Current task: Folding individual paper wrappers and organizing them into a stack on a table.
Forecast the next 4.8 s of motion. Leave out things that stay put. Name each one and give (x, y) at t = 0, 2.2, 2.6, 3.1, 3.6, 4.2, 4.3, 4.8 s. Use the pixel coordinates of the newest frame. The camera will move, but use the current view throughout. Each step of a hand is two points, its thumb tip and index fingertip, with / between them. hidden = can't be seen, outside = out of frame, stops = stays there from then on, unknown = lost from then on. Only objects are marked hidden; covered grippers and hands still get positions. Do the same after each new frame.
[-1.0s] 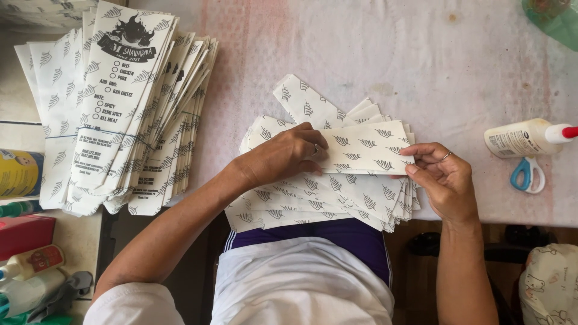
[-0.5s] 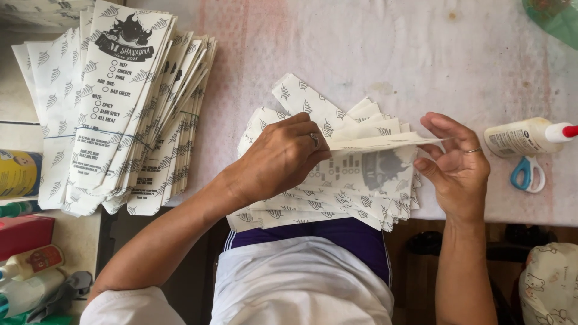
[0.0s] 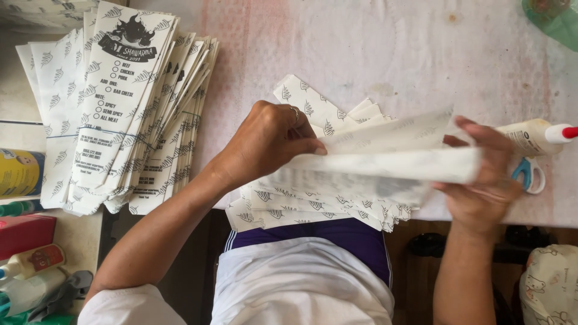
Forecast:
printed paper wrapper: (370, 164) hidden (325, 170) stops
printed paper wrapper: (117, 99) (117, 99) (117, 99) (125, 101) (120, 98) (129, 100) (130, 104) (214, 82)
left hand: (325, 151)/(310, 147) (321, 195)/(307, 195) (171, 84)/(144, 83) (144, 70)/(163, 88) (153, 71)/(152, 103) (161, 80)/(149, 88) (156, 83)/(149, 90) (214, 88)/(232, 89)

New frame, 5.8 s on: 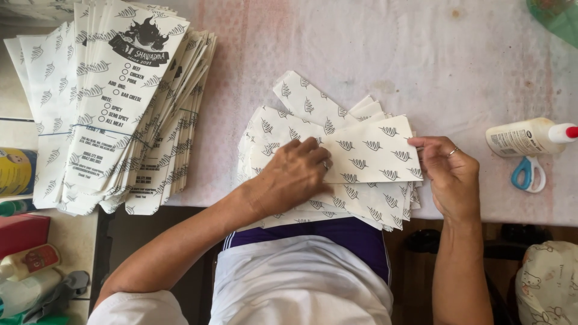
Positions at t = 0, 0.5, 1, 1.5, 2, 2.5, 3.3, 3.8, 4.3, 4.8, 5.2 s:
printed paper wrapper: (343, 153) (344, 151) (356, 173) (410, 153) (365, 195) (360, 174) (343, 152) (320, 172) hidden hidden hidden
printed paper wrapper: (119, 99) (119, 99) (119, 99) (119, 99) (119, 99) (119, 99) (119, 99) (118, 102) (348, 158) stops
left hand: (332, 179)/(319, 171) (317, 163)/(312, 176) (324, 166)/(314, 161) (309, 152)/(319, 161) (318, 153)/(309, 131) (325, 178)/(313, 173) (239, 140)/(244, 146) (131, 71)/(134, 107) (350, 147)/(347, 128) (333, 184)/(325, 170) (328, 189)/(315, 175)
right hand: (426, 150)/(413, 142) (441, 150)/(425, 140) (409, 180)/(437, 163) (553, 173)/(542, 176) (448, 174)/(445, 168) (425, 177)/(455, 154) (460, 183)/(443, 181) (415, 218)/(395, 181) (404, 174)/(433, 120) (410, 156)/(419, 127) (433, 149)/(416, 142)

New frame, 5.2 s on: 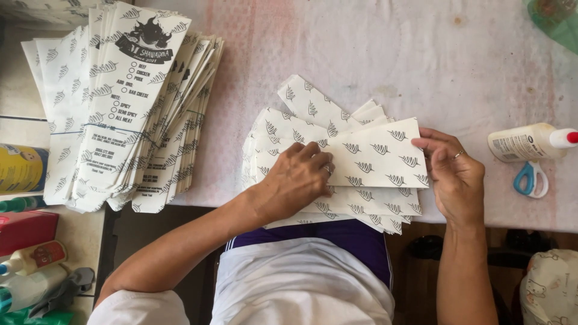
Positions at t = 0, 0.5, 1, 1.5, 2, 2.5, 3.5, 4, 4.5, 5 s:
printed paper wrapper: (348, 158) (340, 157) (345, 157) (355, 164) (362, 174) (382, 234) (355, 165) (351, 169) (368, 147) (325, 173)
left hand: (330, 189)/(318, 175) (340, 184)/(340, 152) (328, 170)/(321, 160) (334, 166)/(324, 162) (326, 159)/(312, 153) (317, 163)/(316, 162) (328, 167)/(305, 166) (312, 149)/(305, 151) (321, 196)/(308, 180) (159, 92)/(125, 83)
right hand: (434, 150)/(417, 144) (416, 172)/(415, 145) (406, 186)/(412, 150) (421, 178)/(455, 136) (447, 181)/(450, 177) (473, 165)/(470, 165) (433, 180)/(469, 156) (430, 183)/(439, 174) (474, 159)/(492, 161) (383, 234)/(371, 193)

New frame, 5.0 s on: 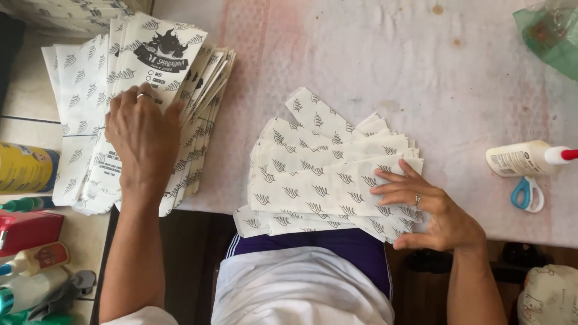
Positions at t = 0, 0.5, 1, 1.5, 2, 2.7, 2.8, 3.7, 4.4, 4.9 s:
printed paper wrapper: (144, 104) (153, 95) (355, 141) (358, 151) (359, 151) (368, 160) (368, 164) (369, 210) (360, 174) (376, 197)
left hand: (178, 103)/(147, 93) (163, 93)/(170, 114) (341, 147)/(345, 128) (343, 179)/(340, 166) (340, 169)/(337, 164) (339, 159)/(334, 153) (337, 158)/(332, 151) (357, 194)/(342, 178) (338, 166)/(330, 157) (318, 194)/(316, 198)
right hand: (390, 246)/(378, 206) (390, 204)/(389, 183) (404, 157)/(425, 130) (408, 164)/(418, 143) (412, 164)/(424, 139) (416, 173)/(434, 164) (421, 178)/(434, 168) (435, 172)/(443, 170) (433, 185)/(447, 178) (493, 183)/(529, 177)

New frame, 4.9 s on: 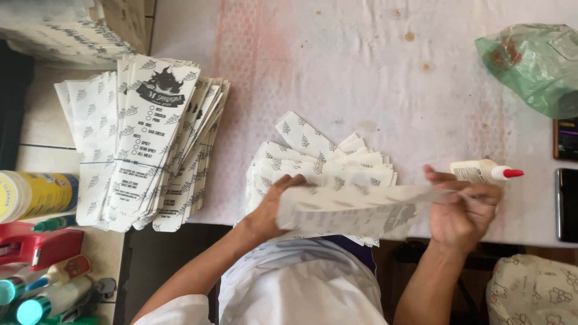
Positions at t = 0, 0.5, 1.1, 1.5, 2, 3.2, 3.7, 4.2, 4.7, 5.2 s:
printed paper wrapper: (352, 209) (320, 201) (316, 198) (316, 198) hidden hidden hidden hidden hidden hidden
printed paper wrapper: (148, 135) (148, 135) (150, 125) (187, 95) (339, 169) (343, 177) (341, 187) (312, 151) (313, 132) (356, 185)
left hand: (306, 205)/(305, 209) (177, 129)/(154, 125) (154, 120)/(160, 134) (205, 106)/(204, 114) (343, 200)/(337, 165) (321, 176)/(318, 173) (322, 182)/(316, 176) (282, 130)/(283, 130) (300, 147)/(291, 143) (333, 159)/(324, 158)
right hand: (445, 195)/(469, 192) (386, 199)/(387, 209) (380, 213)/(370, 207) (380, 205)/(374, 197) (387, 175)/(399, 159) (410, 188)/(401, 165) (381, 193)/(392, 184) (431, 199)/(442, 188) (400, 190)/(386, 194) (422, 164)/(426, 162)

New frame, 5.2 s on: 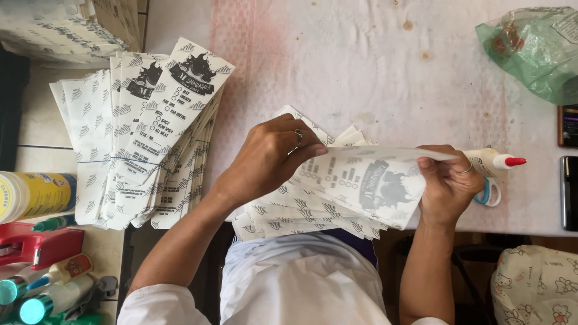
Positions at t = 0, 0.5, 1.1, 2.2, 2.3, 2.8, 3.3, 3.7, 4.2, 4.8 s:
printed paper wrapper: (348, 176) (342, 180) (371, 182) (316, 193) (316, 193) hidden hidden hidden hidden hidden
printed paper wrapper: (172, 110) (172, 110) (172, 110) (263, 91) (326, 163) (331, 168) (332, 166) (337, 176) (381, 176) (348, 200)
left hand: (325, 151)/(317, 150) (318, 171)/(314, 166) (306, 159)/(309, 159) (227, 120)/(233, 128) (290, 141)/(292, 146) (319, 194)/(318, 177) (315, 178)/(311, 175) (316, 177)/(309, 171) (309, 161)/(302, 161) (326, 194)/(322, 189)
right hand: (419, 154)/(423, 153) (395, 170)/(416, 153) (486, 192)/(497, 191) (394, 176)/(392, 154) (399, 178)/(417, 129) (387, 166)/(389, 149) (404, 160)/(395, 146) (387, 177)/(415, 155) (465, 192)/(477, 181) (407, 175)/(421, 182)

